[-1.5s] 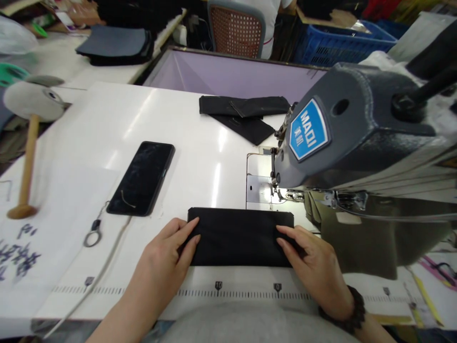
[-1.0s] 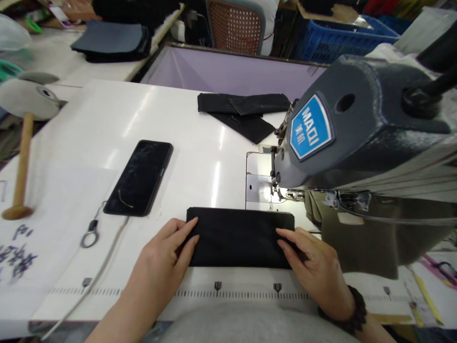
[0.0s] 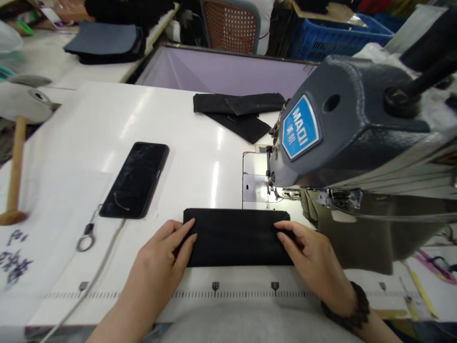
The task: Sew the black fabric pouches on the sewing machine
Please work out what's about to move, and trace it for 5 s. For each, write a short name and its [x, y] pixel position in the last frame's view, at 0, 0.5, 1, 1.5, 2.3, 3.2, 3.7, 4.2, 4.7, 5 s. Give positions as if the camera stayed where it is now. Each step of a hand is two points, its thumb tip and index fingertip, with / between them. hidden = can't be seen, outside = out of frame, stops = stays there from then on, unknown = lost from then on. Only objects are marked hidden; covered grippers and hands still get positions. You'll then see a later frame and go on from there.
black fabric pouch: [238, 237] [240, 238] [241, 240] [241, 230] [242, 196] [255, 181] [256, 179] [257, 174] [257, 173] [255, 164]
left hand: [194, 235]/[198, 223] [194, 232]/[195, 223] [237, 243]/[226, 227] [247, 247]/[235, 212] [245, 207]/[238, 182] [270, 209]/[264, 187] [270, 209]/[265, 187] [268, 208]/[265, 192] [268, 223]/[263, 221] [264, 216]/[264, 211]
right hand: [283, 233]/[276, 226] [280, 231]/[275, 226] [270, 239]/[251, 228] [250, 249]/[246, 220] [270, 248]/[263, 229] [283, 232]/[275, 217] [283, 231]/[274, 216] [284, 230]/[275, 217] [283, 236]/[275, 224] [281, 227]/[274, 215]

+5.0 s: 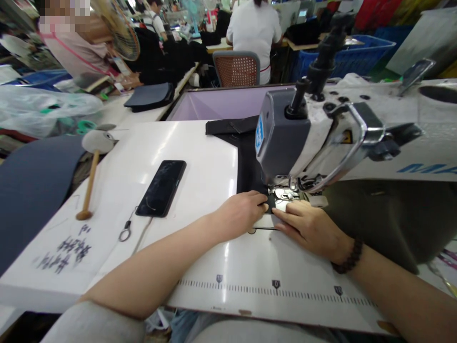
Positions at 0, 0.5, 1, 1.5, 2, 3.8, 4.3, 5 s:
black fabric pouch: [252, 170] [250, 162] [250, 159] [250, 162] [230, 178] [231, 211] stops
left hand: [263, 216]/[264, 212] [264, 200]/[265, 199] [263, 197]/[263, 196] [264, 198]/[264, 196] [269, 209]/[262, 202] [271, 226]/[267, 211] stops
right hand: [278, 225]/[274, 216] [277, 217]/[273, 205] stops

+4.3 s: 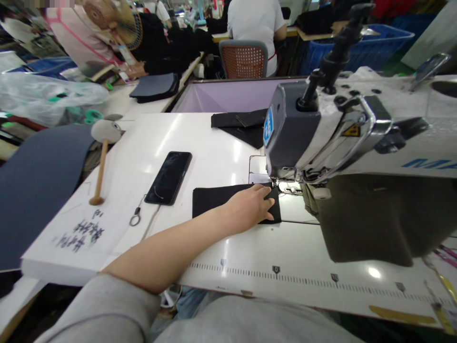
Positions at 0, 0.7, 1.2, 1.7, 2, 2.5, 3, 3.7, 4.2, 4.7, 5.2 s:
black fabric pouch: [235, 203] [235, 203] [236, 200] [235, 189] [235, 181] [235, 174] [235, 173] [253, 204] [257, 190] [258, 179] [259, 175]
left hand: [274, 218]/[269, 203] [274, 217]/[270, 206] [268, 224]/[271, 219] [266, 210]/[268, 207] [265, 204]/[270, 199] [265, 194]/[269, 189] [262, 191]/[267, 183] [225, 191]/[228, 169] [271, 213]/[270, 198] [273, 202]/[271, 187] [272, 199]/[271, 187]

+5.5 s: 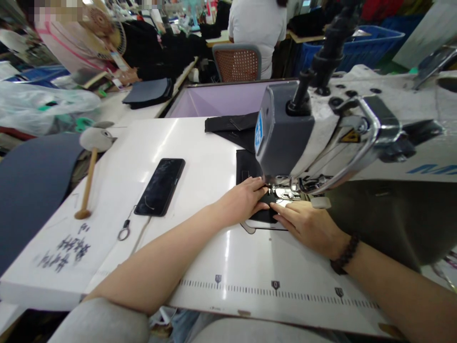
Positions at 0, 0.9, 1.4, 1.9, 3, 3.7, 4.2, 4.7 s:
black fabric pouch: [254, 180] [252, 169] [249, 162] [249, 164] [232, 212] [230, 193] [232, 179] [232, 178]
left hand: [269, 206]/[268, 193] [267, 209]/[266, 205] [267, 203]/[267, 196] [268, 206]/[268, 196] [264, 239]/[266, 233] [261, 218]/[267, 208] [262, 198]/[266, 193] [260, 201]/[262, 197]
right hand: [277, 217]/[272, 207] [277, 216]/[273, 206] [276, 214]/[272, 204] [276, 214]/[272, 205] [280, 241]/[277, 232] [277, 221]/[275, 211] [276, 218]/[273, 206] [278, 220]/[273, 205]

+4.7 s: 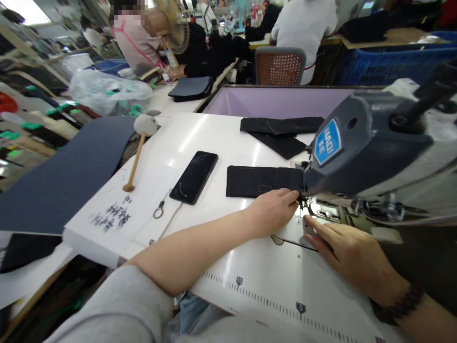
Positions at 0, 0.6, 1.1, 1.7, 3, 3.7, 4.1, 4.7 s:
black fabric pouch: [265, 182] [259, 159] stops
black fabric pouch with olive lining: [425, 262] [425, 262] outside [339, 338] [285, 247] stops
left hand: [294, 212]/[295, 208] [290, 237]/[293, 225] [300, 314]/[316, 305] [279, 306]/[296, 300] [234, 243]/[243, 226] stops
right hand: [311, 236]/[306, 219] [414, 282]/[409, 289] [444, 335]/[424, 325] outside [327, 260]/[317, 242] [321, 258]/[317, 240] stops

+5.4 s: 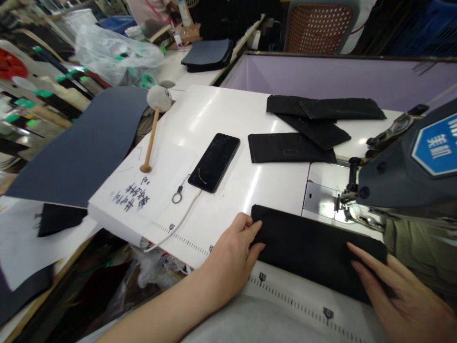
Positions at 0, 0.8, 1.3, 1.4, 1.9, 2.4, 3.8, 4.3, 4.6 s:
black fabric pouch with olive lining: [316, 251] [306, 244] [305, 244] [305, 244] [307, 245] [307, 246] [304, 243] [314, 205] [318, 197]
left hand: [258, 242]/[265, 226] [262, 235]/[264, 223] [263, 236]/[264, 223] [264, 237]/[264, 223] [264, 234]/[264, 222] [263, 233]/[263, 225] [270, 237]/[263, 201] [326, 215]/[313, 185] [326, 213]/[323, 201]
right hand: [358, 269]/[350, 247] [365, 259]/[353, 244] [361, 256]/[349, 241] [361, 256]/[350, 241] [369, 254]/[354, 242] [363, 260]/[355, 244] [321, 265]/[315, 236] [347, 261]/[334, 241] [352, 249]/[336, 235]

